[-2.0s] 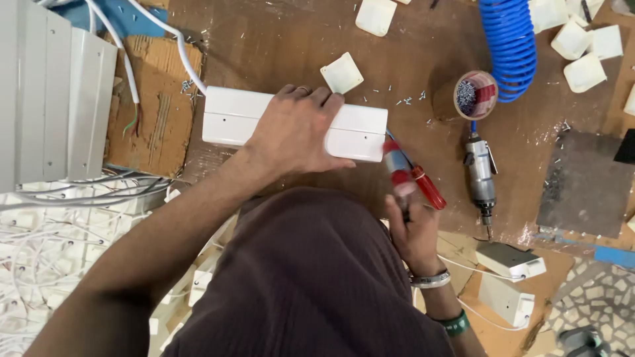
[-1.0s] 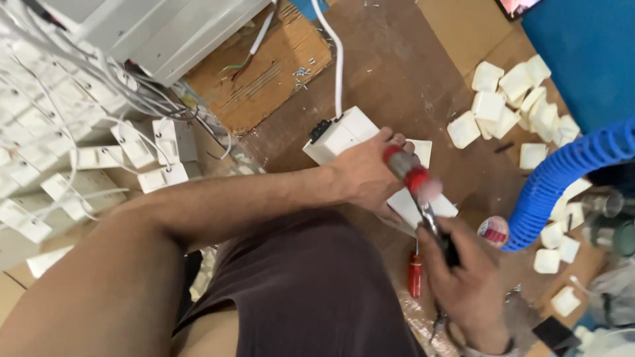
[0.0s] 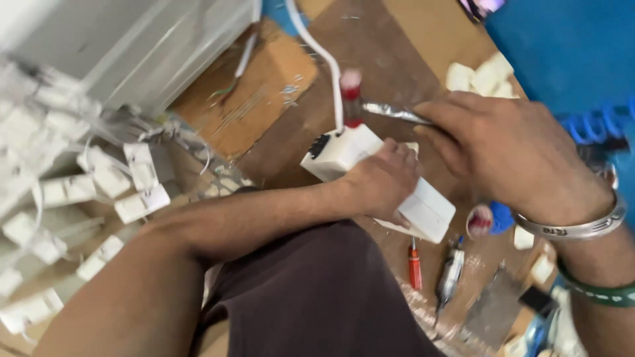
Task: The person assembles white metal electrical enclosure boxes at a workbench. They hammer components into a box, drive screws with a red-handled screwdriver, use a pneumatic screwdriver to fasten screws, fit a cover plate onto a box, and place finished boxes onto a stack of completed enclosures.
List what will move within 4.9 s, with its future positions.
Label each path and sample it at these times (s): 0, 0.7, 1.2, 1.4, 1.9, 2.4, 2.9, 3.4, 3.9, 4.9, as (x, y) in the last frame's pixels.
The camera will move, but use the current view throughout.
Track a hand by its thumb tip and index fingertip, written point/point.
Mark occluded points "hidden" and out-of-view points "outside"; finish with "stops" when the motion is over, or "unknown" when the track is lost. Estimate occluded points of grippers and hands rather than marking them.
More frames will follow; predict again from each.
white metal enclosure box with cable: (379, 182) (370, 175) (365, 174) (363, 173) (364, 174) (363, 170) (377, 167) (389, 169) (385, 166) (372, 161)
red-headed mallet with black grip: (417, 117) (403, 293) (441, 274) (439, 260) (433, 261) (436, 262) (453, 244) (439, 101) (411, 90) (581, 188)
left hand: (402, 229)/(406, 170) (412, 221)/(410, 164) (410, 219)/(409, 163) (409, 220)/(410, 161) (409, 221)/(416, 163) (406, 219)/(413, 161) (407, 218)/(408, 162) (410, 216)/(413, 158) (407, 211)/(405, 156) (409, 214)/(406, 155)
right hand: (426, 139)/(423, 112) (400, 275)/(393, 276) (438, 266)/(417, 269) (457, 257)/(423, 268) (457, 260)/(424, 269) (453, 260)/(422, 268) (443, 245)/(444, 239) (405, 106)/(402, 89) (384, 110)/(375, 92) (541, 179)/(567, 164)

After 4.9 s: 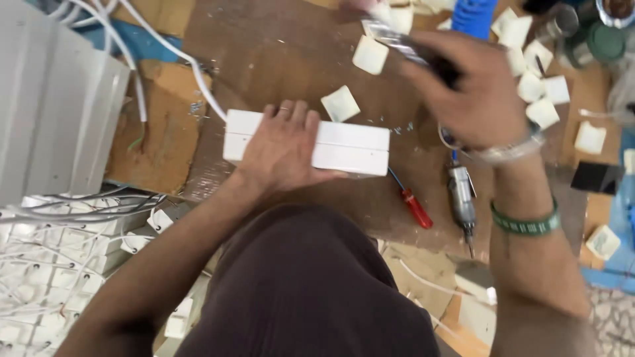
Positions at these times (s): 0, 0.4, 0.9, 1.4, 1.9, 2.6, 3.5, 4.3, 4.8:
white metal enclosure box with cable: (307, 144) (305, 150) (297, 151) (303, 163) (303, 163) (303, 163) (303, 163) (324, 160) (326, 161)
red-headed mallet with black grip: (422, 57) (543, 220) (505, 163) stops
silver pneumatic screwdriver with blue hose: (461, 198) (461, 198) (461, 198) (459, 200) (547, 199) (574, 158) (535, 153) (499, 148) (479, 139)
left hand: (341, 177)/(305, 126) (346, 182)/(309, 131) (340, 181)/(312, 125) (370, 110)/(366, 106) (383, 128)/(377, 129) (405, 158)/(411, 154) (376, 155)/(381, 164) (388, 148)/(403, 97) (390, 165)/(390, 100)
right hand: (404, 70)/(415, 38) (535, 227)/(542, 223) (459, 191)/(480, 186) (449, 205)/(462, 201) (564, 206)/(539, 178) (626, 142)/(591, 131) (533, 140)/(540, 111) (459, 129)/(474, 121) (440, 120)/(461, 115)

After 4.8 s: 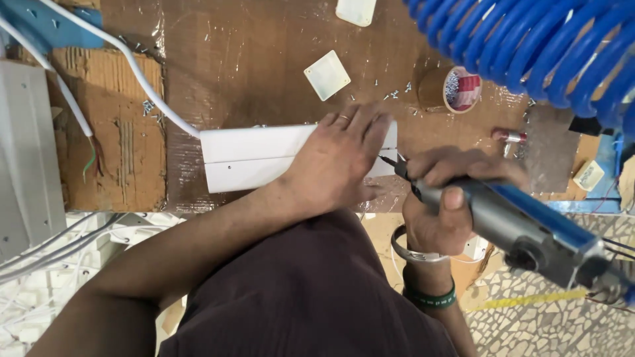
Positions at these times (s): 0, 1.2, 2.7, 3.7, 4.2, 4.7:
silver pneumatic screwdriver with blue hose: (501, 220) (464, 212) (446, 217) (439, 214) (437, 214) (436, 210)
left hand: (378, 190)/(384, 113) (387, 168)/(378, 151) (380, 154)/(383, 135) (379, 173)/(388, 112) (379, 173)/(384, 118) (379, 172)/(383, 116)
right hand: (453, 188)/(478, 168) (458, 215)/(481, 187) (425, 218)/(456, 196) (421, 209)/(452, 192) (416, 208)/(446, 193) (414, 201)/(446, 191)

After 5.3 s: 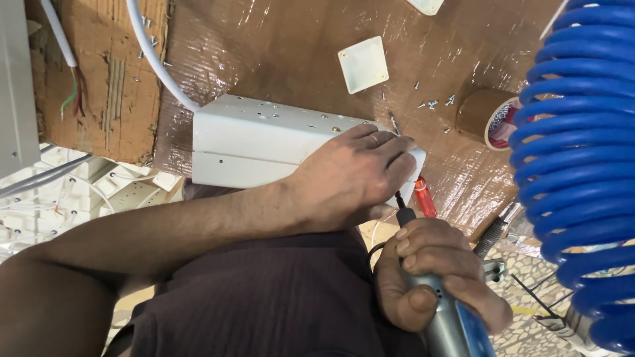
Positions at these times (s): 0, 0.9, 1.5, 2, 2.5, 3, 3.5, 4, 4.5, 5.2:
white metal enclosure box with cable: (306, 151) (307, 150) (306, 148) (308, 148) (310, 147) (309, 155) (316, 158) (326, 182) stops
silver pneumatic screwdriver with blue hose: (446, 311) (449, 310) (449, 307) (449, 307) (448, 306) (471, 333) (558, 306) (489, 245) (461, 235) (520, 220)
left hand: (384, 218)/(409, 157) (383, 217)/(409, 155) (382, 218)/(409, 156) (385, 216)/(409, 155) (386, 216)/(413, 154) (383, 215)/(403, 164) (390, 209)/(401, 173) (540, 311)/(538, 276) (515, 308)/(490, 266) (392, 222)/(388, 212)
right hand: (427, 300)/(464, 286) (429, 296)/(468, 283) (426, 295)/(471, 280) (426, 294)/(468, 278) (429, 292)/(470, 279) (410, 266)/(433, 240) (555, 298)/(544, 259) (466, 242)/(454, 238) (438, 236)/(429, 238) (505, 210)/(532, 212)

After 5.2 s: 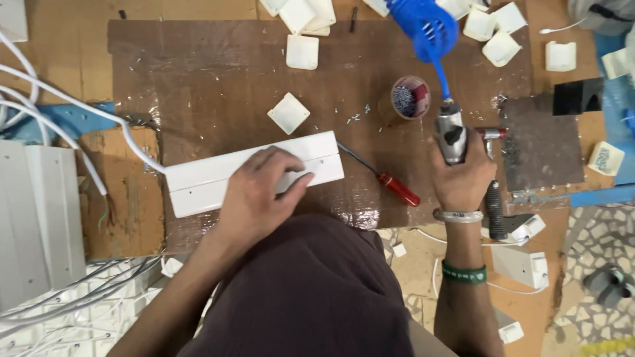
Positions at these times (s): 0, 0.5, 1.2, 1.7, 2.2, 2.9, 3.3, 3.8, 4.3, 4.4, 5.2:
white metal enclosure box with cable: (255, 174) (255, 174) (250, 182) (256, 174) (258, 171) (257, 186) (243, 179) (261, 178) (270, 173) (267, 181) (256, 198)
silver pneumatic screwdriver with blue hose: (451, 139) (447, 150) (439, 175) stops
red-handled screwdriver: (385, 179) (385, 179) (471, 152) (449, 172) (429, 189) (396, 220) (410, 223) (430, 227) (452, 232) (458, 234) (440, 263)
left hand: (308, 178)/(297, 171) (308, 173)/(295, 168) (321, 182)/(317, 177) (319, 178)/(316, 170) (322, 174)/(320, 166) (329, 188)/(345, 171) (311, 180)/(319, 172) (316, 187)/(325, 180) (307, 194)/(323, 180) (316, 191)/(323, 177) (329, 199)/(345, 181)
right hand: (431, 139)/(455, 128) (437, 161)/(468, 145) (489, 145)/(500, 137) (533, 174)/(467, 163) (575, 222)/(449, 180) (441, 244)/(405, 239) (434, 256)/(364, 226) (511, 238)/(442, 279) (528, 283)/(455, 296) (522, 236)/(432, 271) (515, 311)/(416, 253)

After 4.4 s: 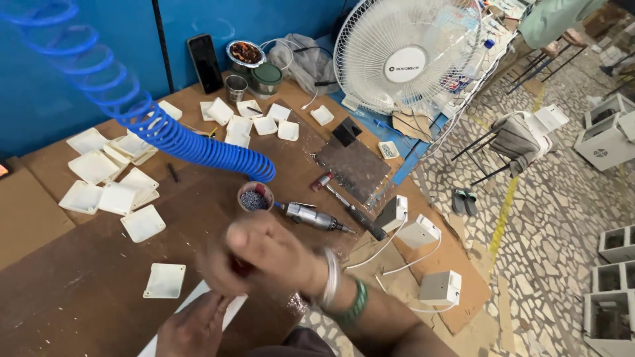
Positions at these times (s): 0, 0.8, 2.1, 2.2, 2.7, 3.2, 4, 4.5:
white metal enclosure box with cable: (189, 329) (178, 353) (177, 355) outside (184, 355) outside (171, 351) (171, 351)
silver pneumatic screwdriver with blue hose: (313, 217) (313, 217) (313, 217) (313, 217) (313, 217) (313, 217) (313, 217) (311, 203)
red-handled screwdriver: (239, 266) (215, 305) (247, 293) (288, 268) (307, 243) (305, 236) (277, 260) (277, 260)
left hand: (229, 301)/(225, 287) (233, 300)/(235, 277) (231, 300)/(213, 275) (229, 297)/(211, 279) (230, 303)/(228, 283) (224, 306)/(202, 315) outside outside/(190, 356)
right hand: (246, 246)/(259, 295) (310, 276)/(265, 290) (279, 265)/(296, 235) (328, 243)/(326, 228) (325, 205)/(330, 207) (323, 205)/(323, 216) (308, 251)/(309, 236) (312, 213)/(317, 196)

